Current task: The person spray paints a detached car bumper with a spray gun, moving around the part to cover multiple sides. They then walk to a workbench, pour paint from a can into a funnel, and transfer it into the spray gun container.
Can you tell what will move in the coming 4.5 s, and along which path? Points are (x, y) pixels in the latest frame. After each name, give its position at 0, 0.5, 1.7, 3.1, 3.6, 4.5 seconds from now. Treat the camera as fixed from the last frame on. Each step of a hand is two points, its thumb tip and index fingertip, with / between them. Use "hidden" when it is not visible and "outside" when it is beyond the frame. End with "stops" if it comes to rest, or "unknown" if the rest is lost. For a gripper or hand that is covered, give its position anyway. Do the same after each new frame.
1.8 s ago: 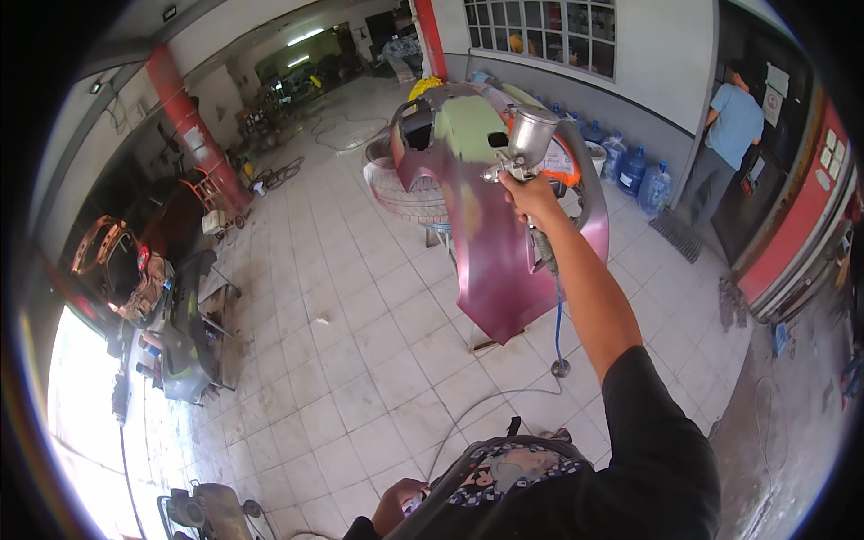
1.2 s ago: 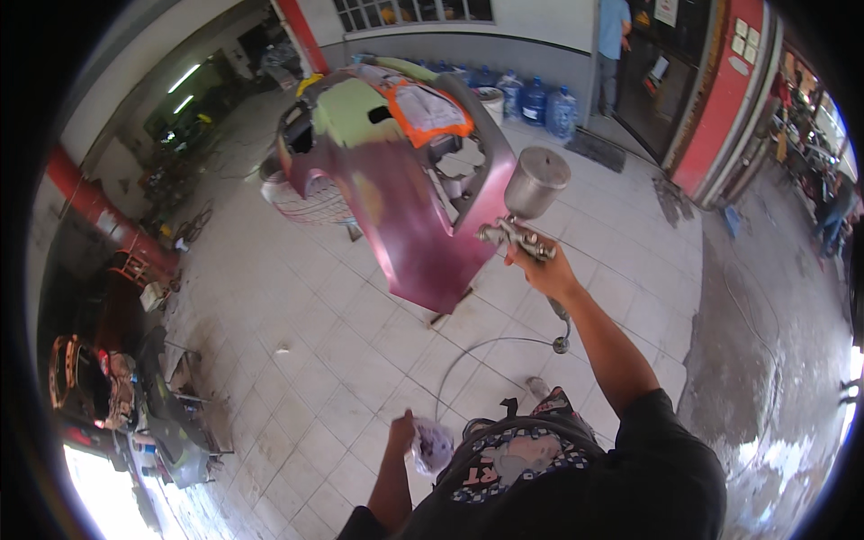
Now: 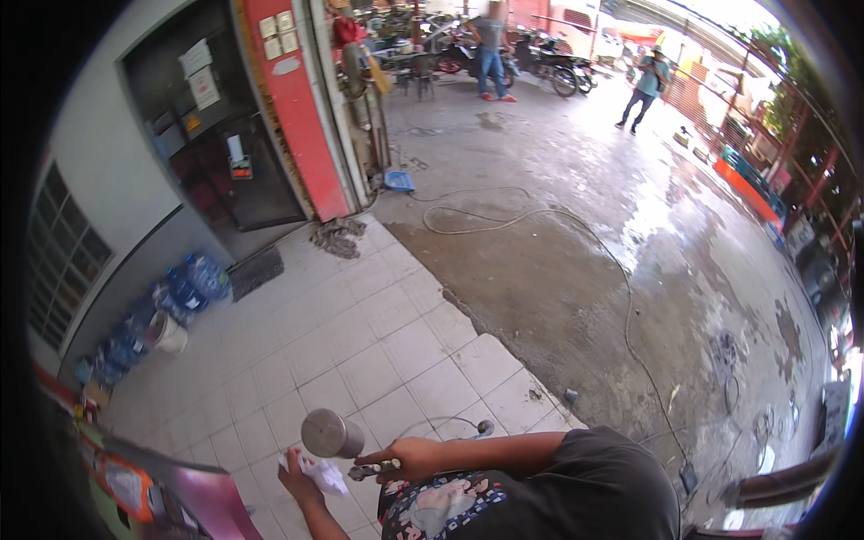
metal spray gun with cup: (351, 452) (278, 338) (225, 378) (138, 392) (161, 402) (108, 373)
white rag: (324, 475) (359, 410) hidden (365, 396) (361, 383) (361, 394)
blue-grey air hose with regulator: (483, 428) (299, 408) (262, 416) (189, 357) (188, 348) (173, 356)
left hand: (293, 447)/(303, 450) (357, 386)/(357, 380) (410, 445)/(422, 457) (340, 408)/(357, 417) (333, 397)/(356, 413) (331, 405)/(352, 416)
right hand: (382, 480)/(359, 463) (285, 370)/(283, 362) (240, 382)/(229, 385) (150, 399)/(144, 403) (175, 398)/(169, 410) (120, 382)/(117, 386)

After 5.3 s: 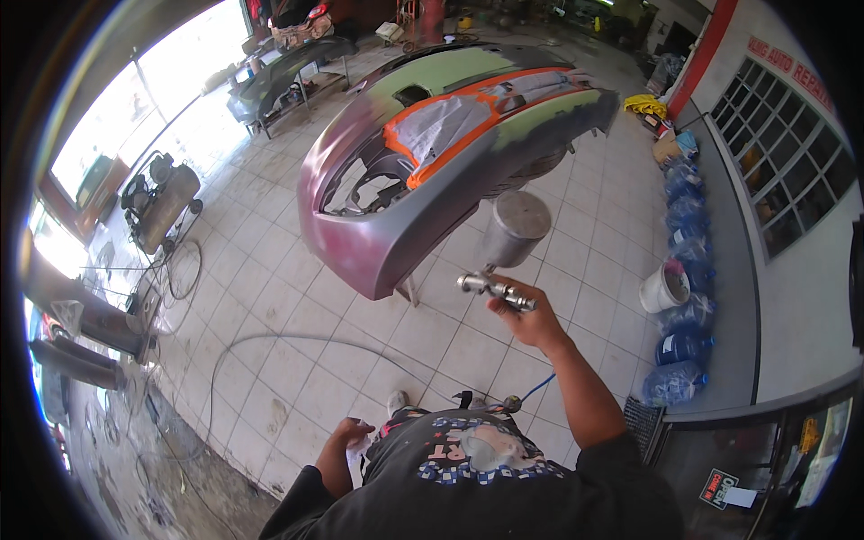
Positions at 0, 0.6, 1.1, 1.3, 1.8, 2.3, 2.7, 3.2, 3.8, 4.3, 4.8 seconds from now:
metal spray gun with cup: (504, 263) (617, 169) (480, 235) (430, 267) (547, 130) (510, 90) (367, 164) (469, 161) (625, 130) (610, 106) (650, 81)
white rag: (356, 456) (354, 461) (340, 443) (330, 435) (326, 427) (320, 432) (320, 430) (320, 440) (390, 421) (418, 426) (510, 308)
blue-grey air hose with regulator: (512, 402) (536, 341) (448, 408) (429, 411) (451, 398) (455, 370) (386, 399) (442, 401) (588, 329) (627, 274) (643, 193)
left hand: (375, 430)/(361, 428) (373, 435)/(358, 432) (360, 423)/(349, 419) (348, 418)/(338, 415) (344, 407)/(338, 407) (338, 413)/(332, 412) (336, 416)/(330, 415) (338, 423)/(331, 425) (413, 397)/(402, 397) (438, 405)/(424, 408) (521, 296)/(512, 274)
right hand: (485, 303)/(486, 276) (582, 180)/(592, 161) (441, 275)/(459, 254) (401, 300)/(420, 285) (510, 151)/(528, 165) (474, 112)/(507, 134) (341, 197)/(370, 206) (438, 188)/(464, 191) (600, 142)/(600, 142) (596, 115)/(593, 126) (639, 89)/(637, 94)

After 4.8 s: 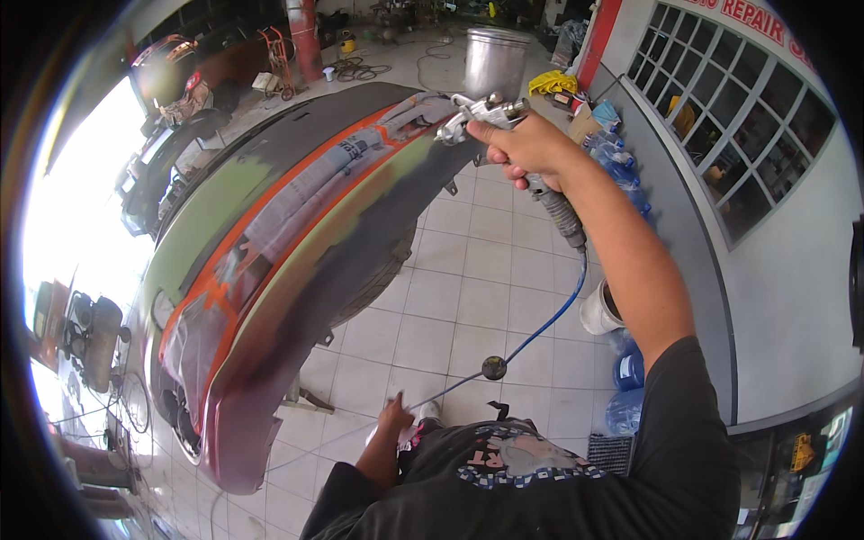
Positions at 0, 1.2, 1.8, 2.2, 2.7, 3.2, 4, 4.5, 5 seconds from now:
metal spray gun with cup: (493, 100) (559, 126) (518, 186) (438, 291) (432, 283) (523, 179) (546, 158) (517, 210) (415, 334)
white rag: (404, 435) (476, 453) (521, 531) (519, 533) (533, 527) (516, 487) (537, 465) (538, 481) (536, 506)
blue-grey air hose with regulator: (494, 367) (539, 325) (551, 426) (515, 446) (519, 443) (539, 363) (544, 339) (534, 367) (509, 417)
left hand: (412, 418)/(398, 392) (476, 428)/(460, 440) (531, 518)/(517, 508) (528, 521)/(521, 523) (529, 511)/(528, 519) (512, 463)/(505, 477) (529, 443)/(522, 456) (529, 459)/(525, 471) (521, 479)/(524, 492)
right hand: (466, 132)/(471, 138) (545, 135)/(544, 143) (501, 219)/(492, 202) (426, 352)/(405, 314) (428, 337)/(410, 307) (515, 210)/(506, 193) (535, 165)/(533, 161) (506, 241)/(500, 215) (423, 378)/(404, 345)

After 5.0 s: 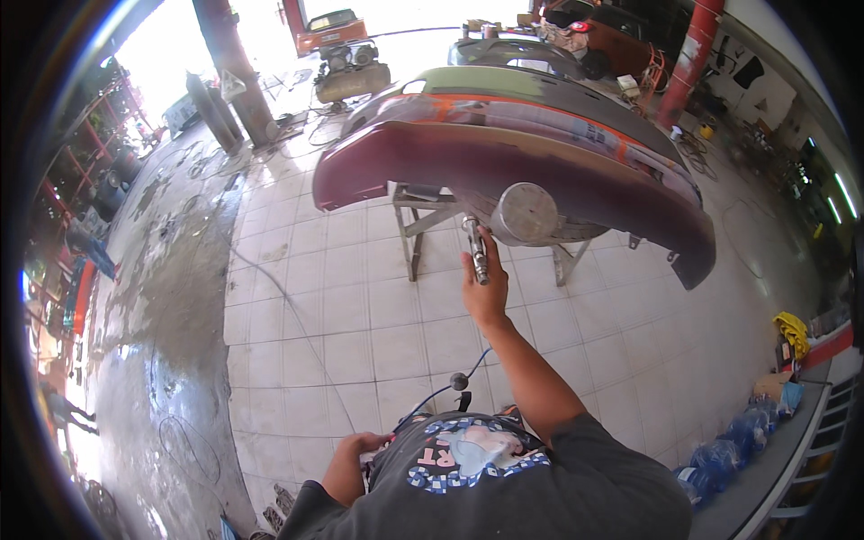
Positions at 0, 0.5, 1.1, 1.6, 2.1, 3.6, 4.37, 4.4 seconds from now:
metal spray gun with cup: (497, 232) (514, 226) (667, 293) (709, 318) (659, 287) (392, 247) (576, 260) (579, 259)
white rag: (370, 459) (352, 483) (397, 434) (405, 447) (402, 446) (348, 436) (522, 365) (525, 364)
blue-grey air hose with regulator: (459, 382) (432, 399) (531, 399) (550, 408) (537, 401) (428, 361) (540, 358) (544, 358)
left hand: (398, 436)/(384, 448) (370, 477)/(358, 482) (423, 423)/(407, 423) (429, 439)/(415, 435) (429, 433)/(412, 434) (367, 404)/(363, 407) (551, 350)/(555, 344) (555, 347)/(558, 342)
right hand: (466, 254)/(484, 229) (478, 242)/(495, 226) (639, 294)/(651, 287) (691, 311)/(696, 312) (636, 287)/(642, 283) (375, 274)/(384, 252) (550, 284)/(556, 268) (555, 281)/(561, 265)

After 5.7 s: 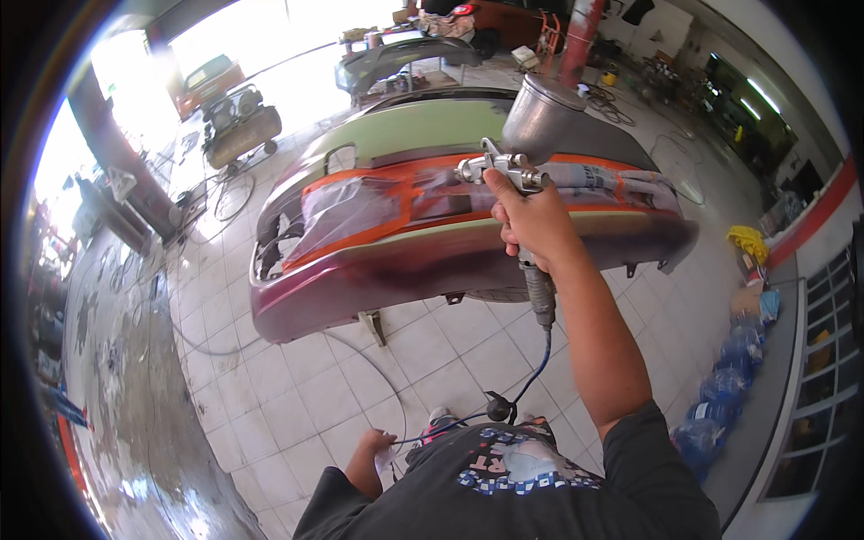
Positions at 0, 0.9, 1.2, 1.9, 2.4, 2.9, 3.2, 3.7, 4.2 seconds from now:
metal spray gun with cup: (520, 155) (714, 195) (724, 195) (737, 165) (750, 228) (753, 247) (749, 247) (750, 241) (738, 211)
white rag: (383, 459) (467, 444) (484, 435) (556, 377) (706, 219) (623, 168) (631, 181) (671, 205) (681, 330)
blue-grey air hose with regulator: (498, 408) (625, 381) (640, 361) (677, 303) (743, 267) (739, 276) (740, 274) (746, 273) (721, 300)
left hand: (397, 438)/(387, 442) (488, 413)/(474, 420) (508, 414)/(495, 418) (571, 361)/(558, 364) (704, 220)/(699, 213) (639, 192)/(631, 188) (647, 192)/(641, 180) (674, 185)/(666, 181) (703, 315)/(700, 309)
right hand: (484, 169)/(487, 178) (700, 197)/(693, 197) (712, 197)/(707, 200) (741, 175)/(730, 179) (755, 238)/(740, 232) (755, 256)/(744, 251) (752, 256)/(740, 251) (755, 250)/(740, 244) (740, 218)/(730, 224)

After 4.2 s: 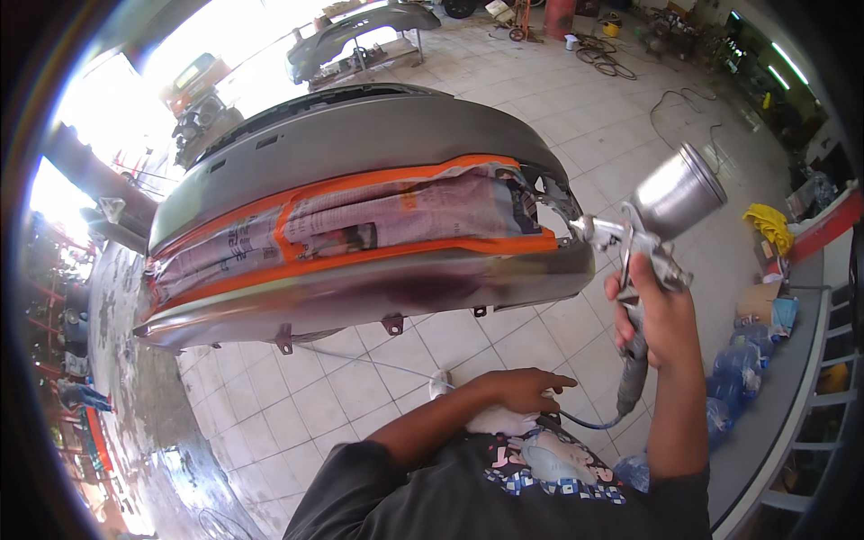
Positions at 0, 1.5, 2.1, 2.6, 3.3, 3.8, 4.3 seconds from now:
metal spray gun with cup: (648, 232) (651, 189) (628, 164) (571, 129) (641, 170) (648, 196) (636, 180)
white rag: (499, 420) (508, 395) (540, 400) (534, 408) (571, 408) (588, 420) (565, 452)
blue-grey air hose with regulator: (560, 413) (578, 374) (604, 367) (593, 381) (613, 374) (638, 382) (617, 417)
left hand: (554, 408)/(570, 389) (560, 389)/(554, 389) (578, 386)/(572, 385) (570, 381)/(565, 380) (602, 388)/(595, 378) (614, 390)/(592, 377) (584, 418)/(562, 407)
right hand: (640, 255)/(621, 262) (630, 189)/(631, 201) (606, 170)/(606, 179) (554, 148)/(552, 163) (626, 188)/(629, 191) (643, 222)/(642, 229) (626, 224)/(615, 232)

